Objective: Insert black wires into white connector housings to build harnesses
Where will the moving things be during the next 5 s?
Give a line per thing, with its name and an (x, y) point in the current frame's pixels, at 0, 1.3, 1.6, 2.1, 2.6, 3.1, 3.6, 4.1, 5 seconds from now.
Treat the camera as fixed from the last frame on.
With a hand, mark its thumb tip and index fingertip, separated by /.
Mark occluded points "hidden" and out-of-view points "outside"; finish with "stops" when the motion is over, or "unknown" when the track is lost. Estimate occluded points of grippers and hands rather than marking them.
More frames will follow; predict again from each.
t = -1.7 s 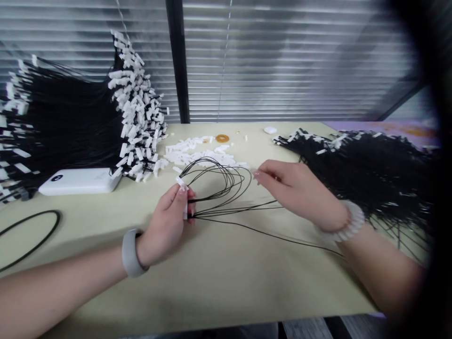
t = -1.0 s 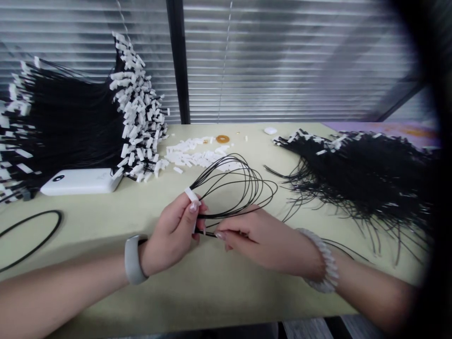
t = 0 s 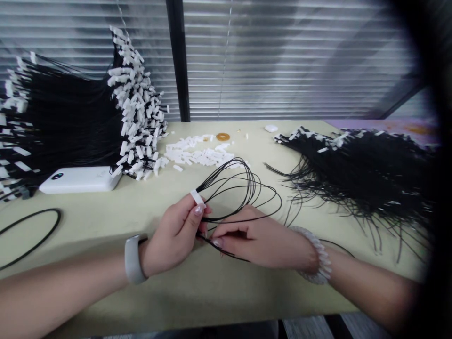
black wire harness with white connectors: (231, 200) (233, 197) (221, 189) (222, 193) (234, 208) (231, 223) (232, 225) (232, 226) (231, 230)
left hand: (200, 206)/(207, 215) (202, 209)/(208, 218) (195, 191)/(202, 204) (192, 186)/(199, 199) (200, 194)/(204, 210) (207, 200)/(208, 221) (205, 200)/(205, 223) (205, 200)/(205, 223) (212, 205)/(211, 225)
right hand: (219, 240)/(215, 251) (219, 234)/(226, 239) (242, 202)/(238, 205) (282, 156)/(279, 161) unknown

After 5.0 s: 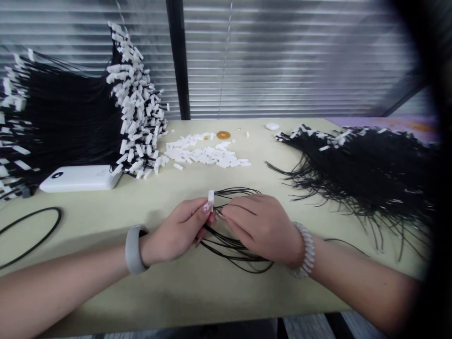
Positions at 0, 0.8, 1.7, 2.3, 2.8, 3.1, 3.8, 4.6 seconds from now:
black wire harness with white connectors: (232, 229) (230, 223) (231, 227) (232, 227) (232, 225) (231, 224) (232, 224) (226, 198)
left hand: (212, 203)/(211, 224) (211, 203)/(208, 225) (214, 210)/(211, 230) (212, 209)/(211, 225) (212, 205)/(211, 224) (210, 203)/(211, 223) (212, 205)/(211, 225) (192, 186)/(199, 203)
right hand: (227, 217)/(226, 220) (234, 214)/(224, 213) (231, 218)/(227, 221) (231, 216)/(226, 220) (230, 213)/(228, 217) (231, 215)/(227, 219) (232, 217)/(227, 220) (255, 179)/(250, 178)

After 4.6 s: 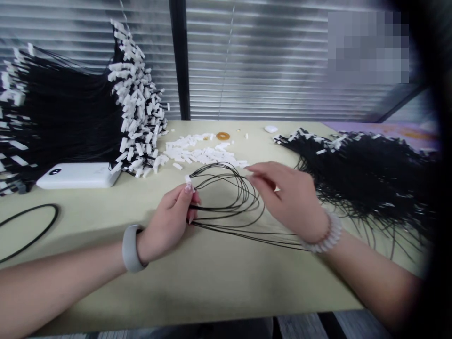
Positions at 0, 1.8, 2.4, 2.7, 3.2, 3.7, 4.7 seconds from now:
black wire harness with white connectors: (225, 198) (232, 211) (230, 225) (230, 225) (230, 226) (230, 226) (231, 230)
left hand: (192, 185)/(198, 203) (203, 196)/(206, 217) (211, 208)/(211, 226) (211, 208)/(211, 227) stops
right hand: (254, 180)/(249, 178) (245, 194)/(243, 185) (234, 218)/(230, 221) (235, 217)/(229, 220) (233, 217)/(228, 221) (235, 220)/(230, 224) (230, 218)/(226, 223)

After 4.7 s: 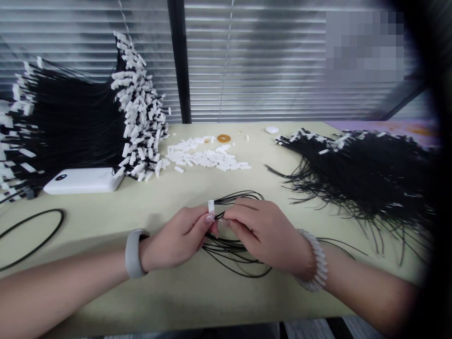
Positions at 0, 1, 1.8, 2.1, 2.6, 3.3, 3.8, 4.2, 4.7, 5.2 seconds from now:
black wire harness with white connectors: (233, 233) (211, 189) (206, 185) (200, 183) (208, 186) (227, 201) (228, 215) (230, 218) (230, 220) (231, 223)
left hand: (214, 213)/(214, 234) (186, 182)/(195, 194) (183, 182)/(191, 191) (182, 183)/(188, 189) (185, 183)/(193, 192) (201, 196)/(206, 212) (207, 202)/(210, 221) (210, 206)/(211, 226) (212, 208)/(213, 227) (214, 212)/(218, 230)
right hand: (231, 221)/(227, 226) (244, 204)/(242, 196) (253, 204)/(259, 211) (241, 249)/(252, 253) (254, 171)/(242, 170) (270, 176)/(260, 169) (235, 213)/(232, 214) (235, 215)/(229, 216) (233, 215)/(230, 218) (232, 215)/(229, 222)

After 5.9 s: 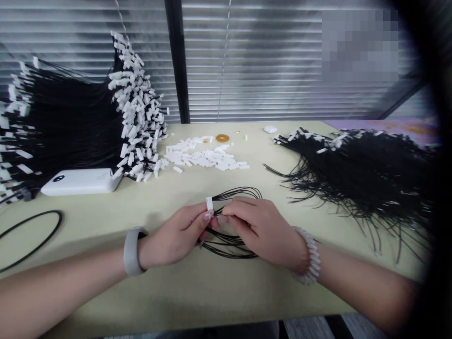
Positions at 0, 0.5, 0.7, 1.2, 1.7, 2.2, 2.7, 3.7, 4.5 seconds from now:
black wire harness with white connectors: (230, 223) (210, 192) (212, 192) (219, 200) (225, 216) (228, 221) stops
left hand: (213, 211)/(215, 228) (188, 185)/(196, 197) (188, 185)/(197, 198) (195, 192)/(202, 207) (203, 204)/(207, 221) (209, 209)/(211, 227) (211, 213)/(212, 232) (213, 220)/(214, 236) (213, 220)/(213, 237)
right hand: (228, 215)/(224, 221) (241, 220)/(248, 222) (256, 184)/(253, 187) (286, 148)/(281, 136) (235, 207)/(224, 209) (233, 214)/(224, 218) (232, 216)/(229, 219) (232, 220)/(233, 225) (234, 215)/(233, 222)

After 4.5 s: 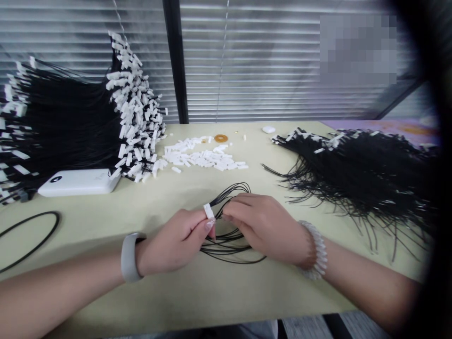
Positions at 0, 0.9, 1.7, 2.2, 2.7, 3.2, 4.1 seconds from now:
black wire harness with white connectors: (228, 223) (228, 223) (227, 222) (228, 225) (229, 225) (230, 227) (151, 208)
left hand: (212, 220)/(212, 237) (211, 217)/(211, 237) (210, 214)/(208, 236) (212, 220)/(211, 241) (212, 223)/(211, 243) (214, 223)/(211, 239) outside/(57, 146)
right hand: (233, 215)/(231, 222) (233, 218)/(227, 222) (231, 217)/(225, 215) (231, 221)/(228, 224) (230, 224)/(228, 226) (228, 223)/(226, 223) (298, 337)/(243, 269)

